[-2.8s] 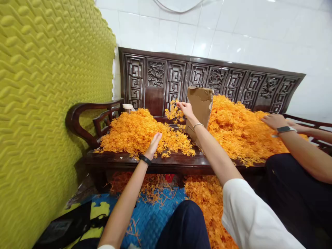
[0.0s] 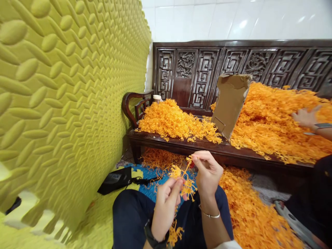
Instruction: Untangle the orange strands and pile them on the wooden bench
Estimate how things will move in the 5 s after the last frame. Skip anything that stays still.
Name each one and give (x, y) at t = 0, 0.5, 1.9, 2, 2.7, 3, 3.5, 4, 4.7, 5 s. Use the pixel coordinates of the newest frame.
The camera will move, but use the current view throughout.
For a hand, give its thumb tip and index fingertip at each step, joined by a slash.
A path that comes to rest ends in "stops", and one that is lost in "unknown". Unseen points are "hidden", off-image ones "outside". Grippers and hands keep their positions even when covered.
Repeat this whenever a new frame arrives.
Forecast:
orange plastic branching strand: (182, 183) (179, 174) (162, 184) (163, 184) (169, 173) (167, 171) (170, 173) (162, 177) (158, 187) (163, 183)
left hand: (185, 180)/(187, 188) (182, 173)/(186, 179) (167, 175)/(168, 182) (166, 175)/(169, 182) (171, 170)/(172, 181) (168, 170)/(168, 183) (174, 172)/(174, 185) (164, 174)/(166, 181) (160, 176)/(162, 183) (167, 178)/(170, 187)
right hand: (193, 157)/(194, 160) (189, 150)/(190, 152) (164, 173)/(164, 170) (164, 171)/(165, 167) (171, 155)/(172, 155) (168, 156)/(169, 154) (174, 154)/(176, 156) (180, 96)/(184, 97) (155, 171)/(156, 169) (165, 165)/(166, 166)

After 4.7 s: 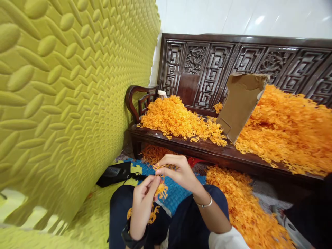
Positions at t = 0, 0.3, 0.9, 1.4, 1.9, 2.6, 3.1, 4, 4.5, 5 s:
orange plastic branching strand: (159, 190) (164, 186) (179, 181) (164, 191) (166, 194) (182, 190) (164, 187) (172, 198) (164, 195) (159, 192)
left hand: (162, 178)/(162, 184) (169, 181)/(171, 189) (186, 181)/(187, 194) (163, 178)/(166, 181) (163, 177)/(166, 174) (157, 172)/(157, 165) (163, 177)/(164, 171) (169, 191)/(174, 184) (153, 173)/(154, 168) (155, 173)/(154, 166)
right hand: (157, 172)/(158, 170) (168, 167)/(169, 168) (193, 147)/(193, 151) (184, 102)/(186, 102) (170, 206)/(160, 194) (189, 174)/(186, 179) (171, 187)/(171, 173) (180, 181)/(184, 183) (166, 195)/(170, 195) (168, 202)/(166, 204)

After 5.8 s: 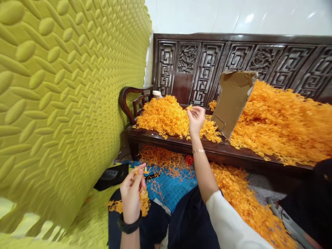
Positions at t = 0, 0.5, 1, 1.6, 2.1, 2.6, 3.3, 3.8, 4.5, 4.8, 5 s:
orange plastic branching strand: (137, 197) (156, 192) (181, 198) (157, 207) (162, 202) (170, 212) (193, 176) (218, 136) (172, 160) (165, 173) (160, 176)
left hand: (142, 169)/(144, 166) (158, 169)/(156, 165) (183, 198)/(192, 199) (165, 198)/(167, 187) (158, 187)/(159, 183) (161, 180)/(159, 175) (154, 182)/(149, 171) (154, 187)/(155, 182) (151, 158)/(150, 148) (152, 157)/(153, 152) (157, 159)/(156, 157)
right hand: (190, 111)/(193, 109) (160, 172)/(157, 171) (188, 183)/(188, 188) (174, 108)/(179, 105) (163, 196)/(159, 186) (172, 183)/(170, 176) (191, 173)/(189, 171) (218, 129)/(212, 128) (192, 165)/(184, 161) (183, 178)/(174, 177) (178, 184)/(175, 195)

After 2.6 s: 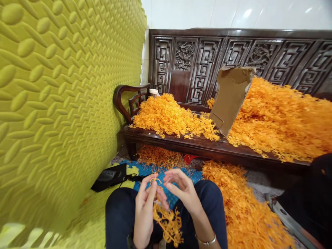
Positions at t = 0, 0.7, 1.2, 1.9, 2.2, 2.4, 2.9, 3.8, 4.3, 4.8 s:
orange plastic branching strand: (166, 214) (190, 176) (215, 135) (168, 160) (162, 173) (156, 177) (162, 192) (181, 211) (166, 211) (154, 212)
left hand: (156, 182)/(155, 176) (150, 184)/(145, 172) (150, 188)/(152, 183) (146, 159)/(146, 149) (147, 158)/(148, 152) (153, 160)/(152, 157) (170, 184)/(172, 187) (187, 204)/(194, 212) unknown
right hand: (168, 184)/(166, 177) (188, 173)/(186, 171) (215, 128)/(209, 126) (189, 164)/(181, 160) (180, 178)/(172, 177) (175, 185)/(172, 195) (176, 179)/(178, 178) (201, 185)/(206, 190) (249, 174)/(261, 186) (183, 101)/(186, 96)

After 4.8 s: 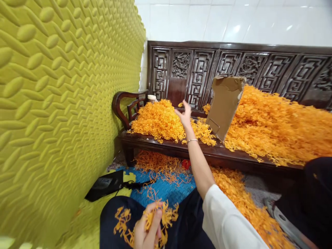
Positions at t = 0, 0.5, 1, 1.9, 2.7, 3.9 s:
orange plastic branching strand: (153, 221) (150, 212) (161, 214) (154, 217) (147, 199) (147, 211)
left hand: (160, 209)/(161, 206) (147, 186)/(149, 183) (166, 197)/(168, 200) (153, 201)/(155, 201) (147, 188)/(146, 183) (144, 196)/(150, 195)
right hand: (181, 108)/(184, 103) (160, 179)/(151, 181) (168, 191)/(171, 193) (242, 124)/(253, 124) (154, 194)/(153, 178) (172, 123)/(176, 118)

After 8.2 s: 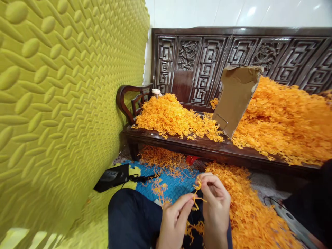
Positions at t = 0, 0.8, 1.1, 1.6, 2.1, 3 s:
orange plastic branching strand: (184, 204) (172, 201) (172, 203) (170, 200) (170, 211) (153, 205)
left hand: (193, 202)/(198, 198) (181, 195)/(179, 202) (182, 199)/(181, 202) (181, 199)/(178, 210) (190, 199)/(191, 210) (151, 184)/(156, 181)
right hand: (202, 182)/(203, 185) (179, 186)/(176, 180) (178, 201)/(177, 193) (179, 190)/(182, 193) (192, 190)/(194, 194) (175, 129)/(174, 129)

